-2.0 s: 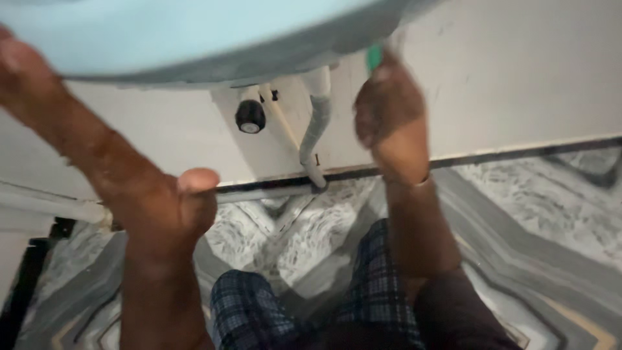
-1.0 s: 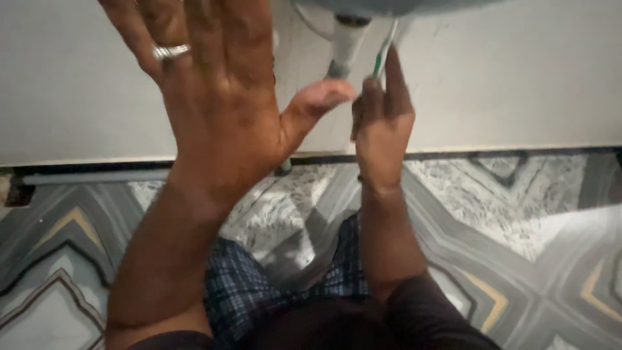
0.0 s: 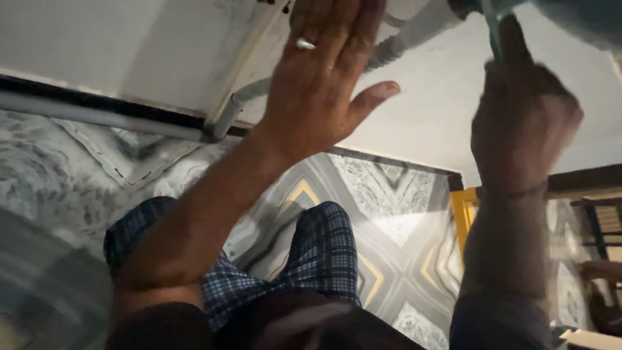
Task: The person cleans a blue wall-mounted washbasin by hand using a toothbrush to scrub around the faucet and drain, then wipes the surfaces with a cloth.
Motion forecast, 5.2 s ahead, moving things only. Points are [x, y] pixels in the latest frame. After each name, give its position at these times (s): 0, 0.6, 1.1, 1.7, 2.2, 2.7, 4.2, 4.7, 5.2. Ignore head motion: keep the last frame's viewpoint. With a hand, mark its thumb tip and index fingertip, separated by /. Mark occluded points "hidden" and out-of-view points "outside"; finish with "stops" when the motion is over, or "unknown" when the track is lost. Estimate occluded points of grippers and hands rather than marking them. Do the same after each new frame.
green and white toothbrush: [493, 24] [463, 11] [438, 14] [397, 15] hidden hidden [387, 14] [371, 13] [350, 18]
left hand: [384, 96]/[375, 1] [350, 85]/[303, 2] [334, 90]/[286, 14] [333, 87]/[283, 10] [333, 87]/[285, 9] [333, 86]/[285, 8] [334, 90]/[286, 10] [329, 90]/[281, 10] [327, 89]/[278, 10]
right hand: [501, 66]/[508, 21] [467, 42]/[476, 22] [434, 35]/outside [394, 40]/[420, 2] [374, 51]/[379, 16] [378, 44]/[376, 22] [376, 46]/outside [363, 44]/[366, 2] [366, 43]/[362, 12]

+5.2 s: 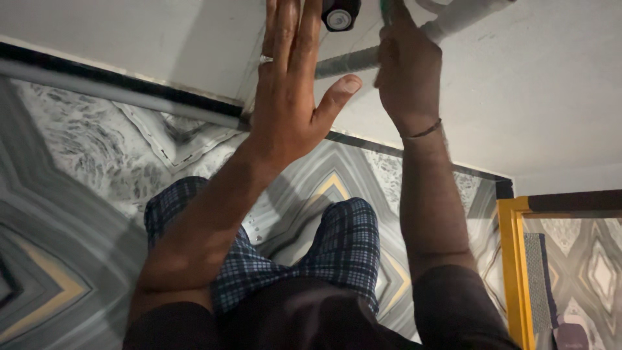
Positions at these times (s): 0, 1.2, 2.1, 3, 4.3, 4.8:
green and white toothbrush: [386, 10] [398, 8] [390, 14] outside [384, 5] [403, 7]
left hand: [357, 83]/[312, 2] [354, 82]/[308, 7] [351, 77]/[306, 4] [312, 71]/[256, 12] [311, 75]/[260, 17] [312, 81]/[262, 22]
right hand: [401, 37]/[398, 3] [401, 36]/outside [389, 40]/[388, 16] [412, 32]/outside [384, 30]/outside [401, 38]/[411, 2]

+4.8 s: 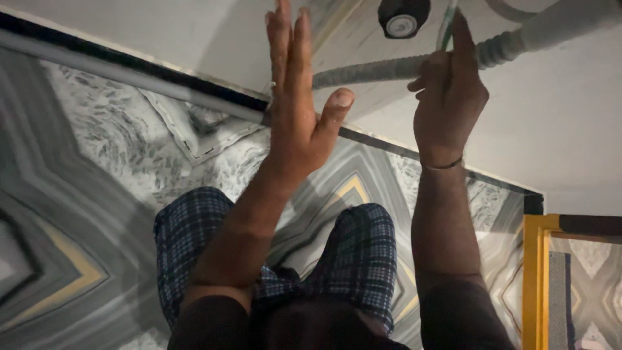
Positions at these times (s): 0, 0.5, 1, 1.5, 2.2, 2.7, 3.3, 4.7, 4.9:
green and white toothbrush: [448, 24] [427, 21] [428, 17] [428, 22] [422, 30] [425, 22] [429, 13] hidden [460, 33]
left hand: [348, 97]/[302, 35] [342, 101]/[296, 31] [340, 101]/[295, 34] [344, 98]/[300, 30] [374, 116]/[345, 49] [379, 121]/[348, 48] [384, 124]/[351, 50] [385, 127]/[361, 51] [385, 125]/[360, 53]
right hand: [442, 56]/[458, 19] [423, 58]/[436, 16] [421, 56]/[436, 12] [436, 57]/[435, 15] [449, 50]/[433, 24] [453, 23]/[429, 1] [456, 47]/[440, 9] [489, 44]/outside [452, 76]/[462, 23]

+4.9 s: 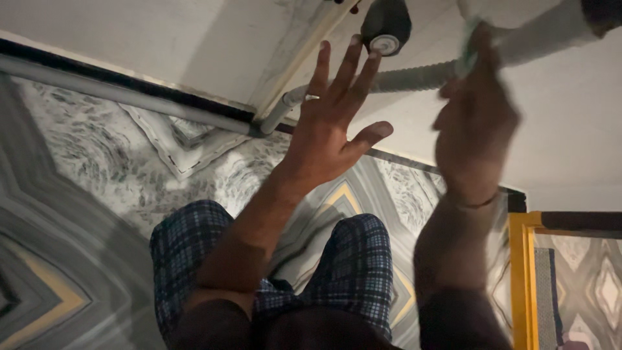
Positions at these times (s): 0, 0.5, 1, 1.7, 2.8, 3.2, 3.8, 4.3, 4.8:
green and white toothbrush: [469, 44] hidden hidden hidden [354, 31] [352, 44] [348, 65] [374, 97] hidden
left hand: [394, 132]/[371, 63] [390, 132]/[368, 66] [388, 130]/[371, 66] [391, 135]/[373, 67] [395, 132]/[372, 61] [394, 133]/[367, 64] [386, 121]/[355, 56] [375, 123]/[359, 61] [391, 146]/[382, 75]
right hand: [460, 85]/[473, 34] [393, 68]/[415, 26] [375, 78]/[399, 35] [368, 76]/[365, 48] [334, 97]/[339, 69] [340, 99]/[344, 69] [340, 100]/[342, 68] [373, 125]/[386, 90] [510, 135]/[544, 106]

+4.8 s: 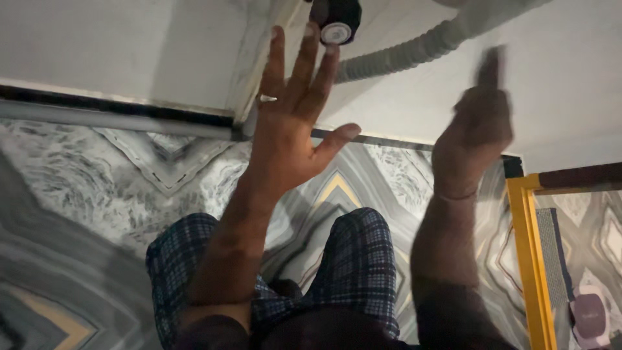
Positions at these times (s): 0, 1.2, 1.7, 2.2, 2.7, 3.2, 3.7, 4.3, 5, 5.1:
green and white toothbrush: hidden [386, 113] [373, 111] [411, 103] [453, 94] [501, 84] [525, 83] [572, 71] [541, 65] [557, 67]
left hand: [357, 129]/[327, 58] [319, 179]/[312, 147] [308, 184]/[295, 152] [308, 187]/[298, 155] [308, 181]/[297, 150] [414, 156]/[437, 108] [489, 95]/[527, 55] [479, 114]/[533, 46] [470, 104]/[531, 42] [471, 97]/[538, 40]
right hand: [478, 94]/[505, 57] [409, 138]/[406, 112] [375, 145]/[378, 119] [398, 133]/[392, 129] [448, 112]/[462, 86] [489, 109]/[506, 78] [495, 119]/[526, 90] [556, 98]/[602, 74] [540, 91]/[544, 54] [552, 88]/[555, 51]

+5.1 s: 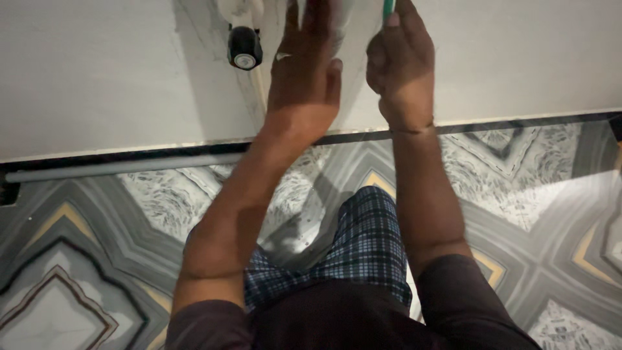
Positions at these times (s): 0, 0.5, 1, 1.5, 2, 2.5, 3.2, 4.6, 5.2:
green and white toothbrush: [389, 9] [371, 11] [362, 6] outside outside outside [405, 23] hidden hidden
left hand: [334, 65]/[324, 3] [321, 41]/outside [299, 54]/[281, 3] [292, 52]/outside [295, 51]/[276, 2] [296, 51]/[275, 1] [349, 46]/outside [353, 51]/outside [365, 58]/outside
right hand: [388, 28]/outside [372, 33]/outside [346, 46]/[367, 1] [404, 1]/outside outside outside [384, 51]/[392, 16] outside/[418, 11] outside/[403, 23]

